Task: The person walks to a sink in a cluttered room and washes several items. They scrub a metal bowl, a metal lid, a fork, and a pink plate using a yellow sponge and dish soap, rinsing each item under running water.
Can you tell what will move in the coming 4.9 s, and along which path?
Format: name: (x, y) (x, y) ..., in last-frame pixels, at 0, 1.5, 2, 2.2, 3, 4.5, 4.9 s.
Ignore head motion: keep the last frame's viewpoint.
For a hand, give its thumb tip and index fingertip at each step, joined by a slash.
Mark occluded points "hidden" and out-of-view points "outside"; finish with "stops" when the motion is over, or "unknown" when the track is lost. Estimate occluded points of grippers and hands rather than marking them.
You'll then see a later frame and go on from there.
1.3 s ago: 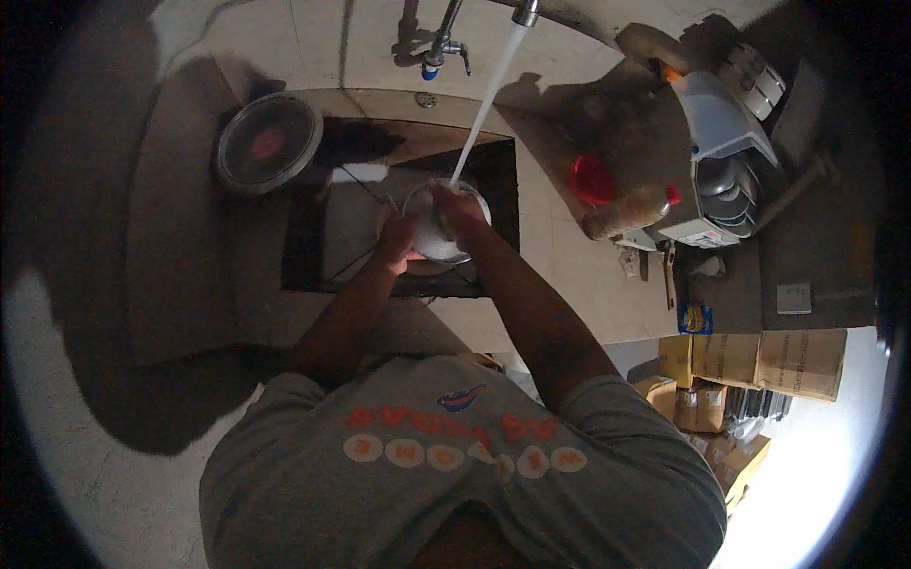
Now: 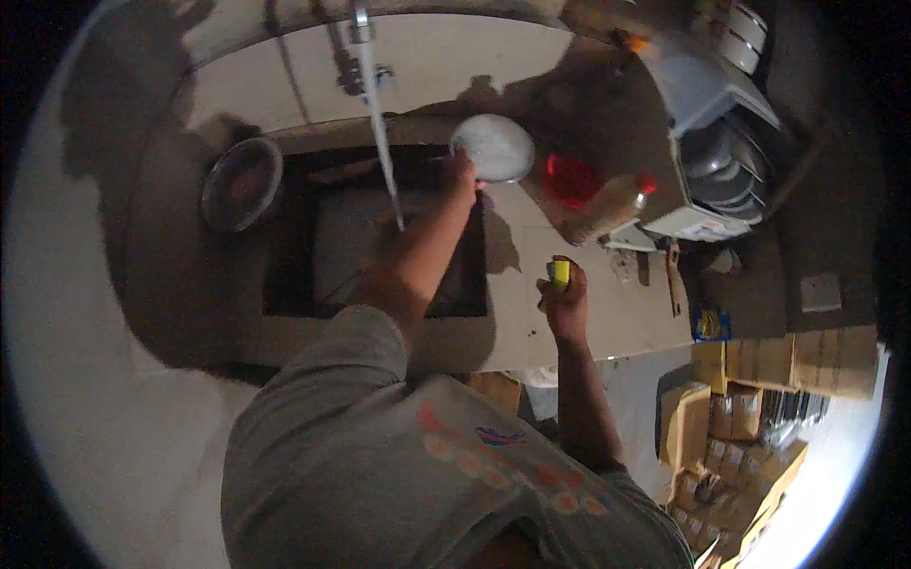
yellow and green sponge: (559, 273) hidden (422, 137) (421, 111) (367, 245) (415, 212) (407, 213)
pale green bowl: hidden (410, 247) (400, 241) (395, 239) (370, 224) (413, 245) (388, 246)
metal fork: hidden hidden (417, 215) (397, 223) hidden hidden hidden
left hand: (462, 145)/(460, 150) (395, 252)/(392, 251) (397, 232)/(390, 232) (379, 228)/(374, 210) (343, 216)/(360, 214) (395, 229)/(405, 228) (383, 226)/(381, 220)
right hand: (542, 283)/(556, 262) (515, 153)/(506, 133) (427, 141)/(425, 133) (427, 91)/(421, 95) (364, 254)/(368, 238) (414, 215)/(431, 211) (372, 226)/(381, 211)

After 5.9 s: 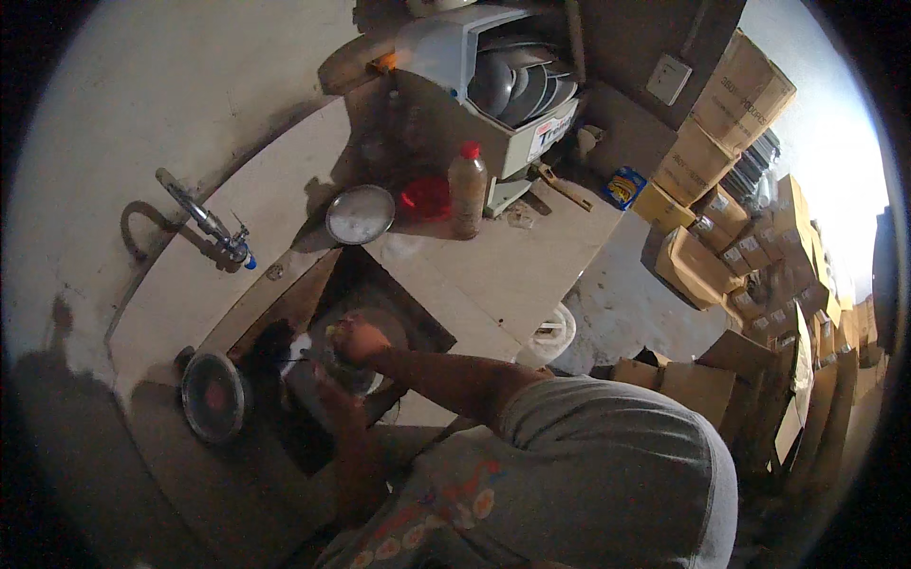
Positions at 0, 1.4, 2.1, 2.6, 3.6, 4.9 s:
yellow and green sponge: (336, 333) (365, 339) (366, 364) (363, 349) (461, 259) (343, 284)
pale green bowl: (349, 360) (348, 347) (362, 353) (347, 341) (452, 257) (448, 264)
left hand: (345, 377)/(325, 366) (344, 357)/(342, 341) (335, 360)/(349, 346) (318, 343)/(332, 339) (370, 348)/(372, 347) (360, 353)/(366, 358)
right hand: (338, 345)/(340, 335) (353, 308)/(339, 328) (383, 387)/(369, 380) (371, 372)/(370, 356) (452, 276)/(468, 253) (361, 298)/(353, 285)

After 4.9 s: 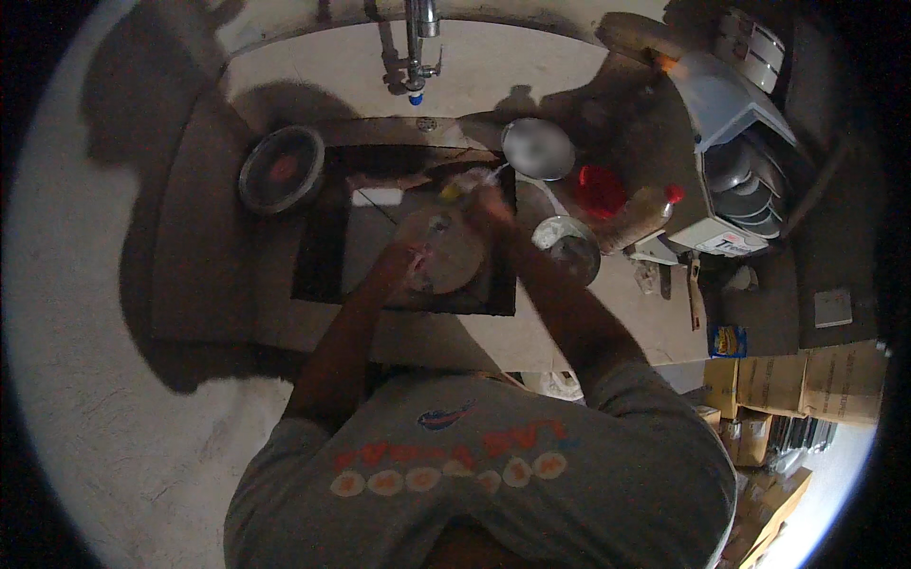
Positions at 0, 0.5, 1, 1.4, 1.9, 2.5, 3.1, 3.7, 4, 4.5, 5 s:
yellow and green sponge: (458, 188) (437, 227) (434, 215) (440, 233) (439, 233) (569, 234) (585, 264) (572, 261) (482, 215) (467, 207) (471, 187)
metal spoon: (431, 239) (421, 249) (413, 255) (410, 257) (412, 238) (528, 248) (535, 261) stops
left hand: (423, 251)/(424, 259) (422, 244)/(428, 244) (422, 255)/(427, 263) (422, 254)/(428, 252) (394, 259)/(400, 249) (497, 263)/(501, 254) (439, 240)/(438, 231) (422, 262)/(428, 257) (434, 240)/(446, 228) (435, 255)/(437, 241) (418, 252)/(420, 236)
right hand: (463, 211)/(465, 196) (426, 213)/(440, 201) (420, 252)/(423, 206) (420, 238)/(421, 220) (423, 231)/(423, 198) (586, 202)/(583, 199) (594, 257)/(609, 242) (604, 245)/(587, 235) (467, 214)/(484, 200) (439, 208)/(446, 202) (487, 160)/(469, 171)

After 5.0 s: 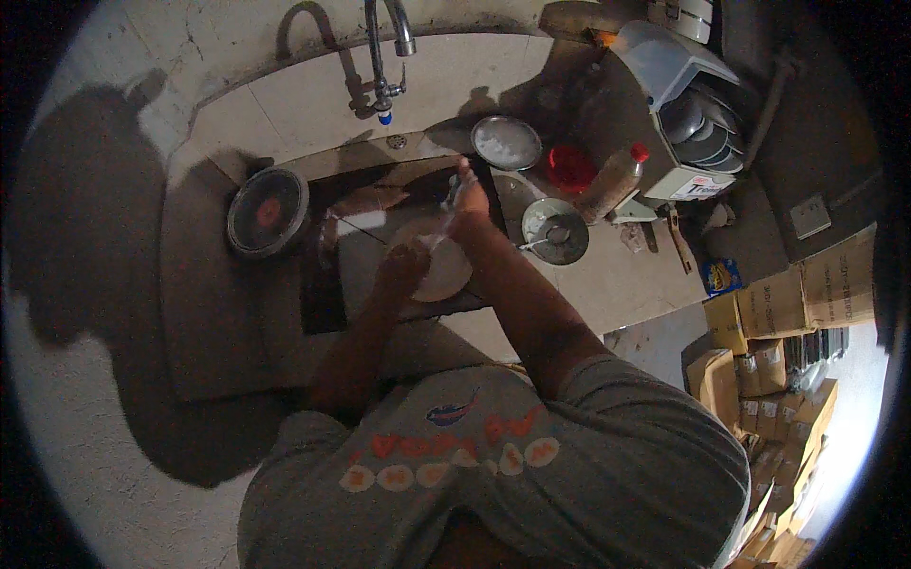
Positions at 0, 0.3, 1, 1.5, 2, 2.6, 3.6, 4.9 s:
yellow and green sponge: (455, 191) (514, 129) (463, 139) (410, 216) (428, 252) hidden (500, 139) (380, 213)
metal fork: (443, 228) (406, 238) (407, 234) (383, 199) (399, 208) (541, 234) (527, 239) (527, 239)
pink plate: (430, 260) (430, 260) (430, 260) (430, 260) (430, 260) (430, 260) (427, 266) (407, 236)
left hand: (416, 263)/(415, 248) (407, 258)/(405, 249) (401, 215)/(413, 220) (379, 189)/(394, 184) (407, 207)/(413, 204) (517, 237)/(511, 243) (389, 270)/(380, 274) (363, 248)/(360, 235)
right hand: (465, 161)/(449, 175) (495, 131)/(505, 138) (466, 158)/(475, 156) (396, 228)/(407, 219) (425, 239)/(433, 241) (437, 256)/(431, 256) (495, 142)/(499, 135) (384, 229)/(391, 221)

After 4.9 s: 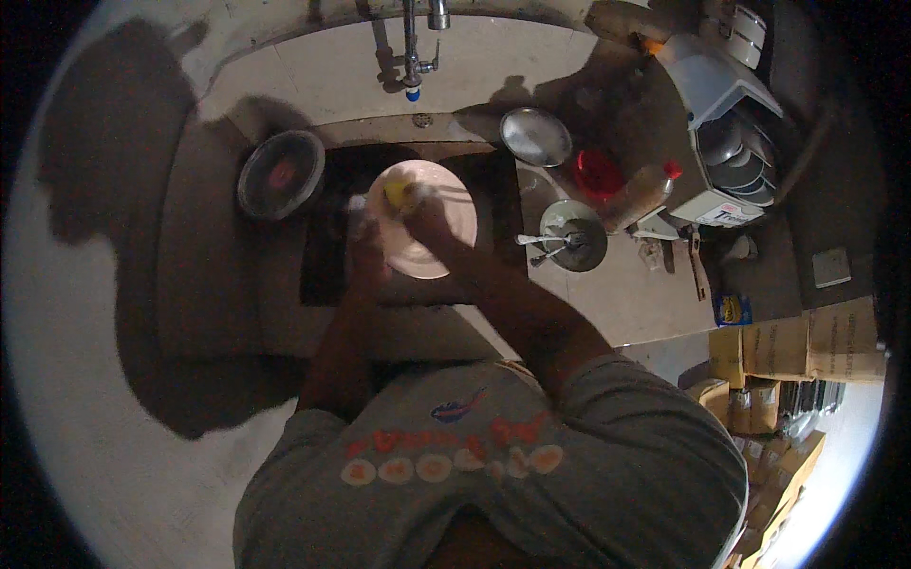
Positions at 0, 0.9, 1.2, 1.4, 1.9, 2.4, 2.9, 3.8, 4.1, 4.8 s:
yellow and green sponge: (400, 192) (403, 197) (414, 176) (388, 192) (431, 204) (415, 206) (391, 229) (378, 218) (461, 206) (403, 264)
pink plate: (423, 219) (426, 230) (424, 232) (422, 226) (405, 226) (421, 227) (412, 214) (423, 227) (416, 223) (426, 236)
left hand: (376, 225)/(376, 211) (382, 220)/(391, 219) (394, 227)/(396, 221) (398, 225)/(397, 218) (370, 220)/(372, 216) (373, 220)/(379, 216) (373, 218)/(380, 210) (379, 225)/(383, 218) (363, 219)/(372, 212) (388, 232)/(400, 235)
right hand: (402, 208)/(410, 201) (400, 221)/(415, 205) (415, 186)/(428, 182) (401, 203)/(411, 193) (436, 223)/(439, 218) (407, 236)/(414, 225) (398, 252)/(394, 236) (387, 247)/(382, 218) (451, 233)/(461, 214) (417, 284)/(406, 259)

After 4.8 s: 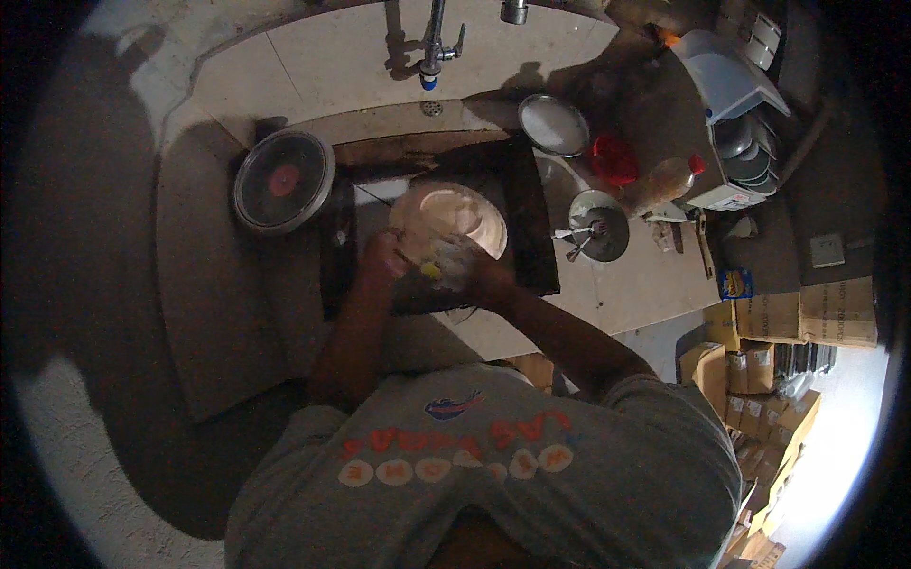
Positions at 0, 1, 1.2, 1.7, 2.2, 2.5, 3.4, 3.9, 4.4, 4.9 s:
yellow and green sponge: (438, 266) (405, 192) (457, 170) (474, 186) (479, 193) (408, 198) (561, 131) stops
pink plate: (448, 229) (432, 223) (448, 235) (431, 227) (426, 217) (441, 222) (428, 229) (433, 240) (436, 228) (435, 215)
left hand: (400, 225)/(412, 226) (402, 207)/(408, 208) (411, 220)/(413, 221) (379, 224)/(389, 215) (374, 214)/(390, 210) (389, 215)/(396, 208) (396, 239)/(379, 223) (383, 238)/(393, 239) (406, 227)/(414, 227) (393, 213)/(408, 213)
right hand: (444, 282)/(431, 256) (420, 203)/(420, 183) (434, 193)/(441, 183) (457, 202)/(463, 192) (458, 198)/(467, 185) (410, 229)/(413, 204) (515, 78)/(523, 70) (450, 61)/(451, 56) (447, 226)/(452, 212) (453, 227)/(453, 212)

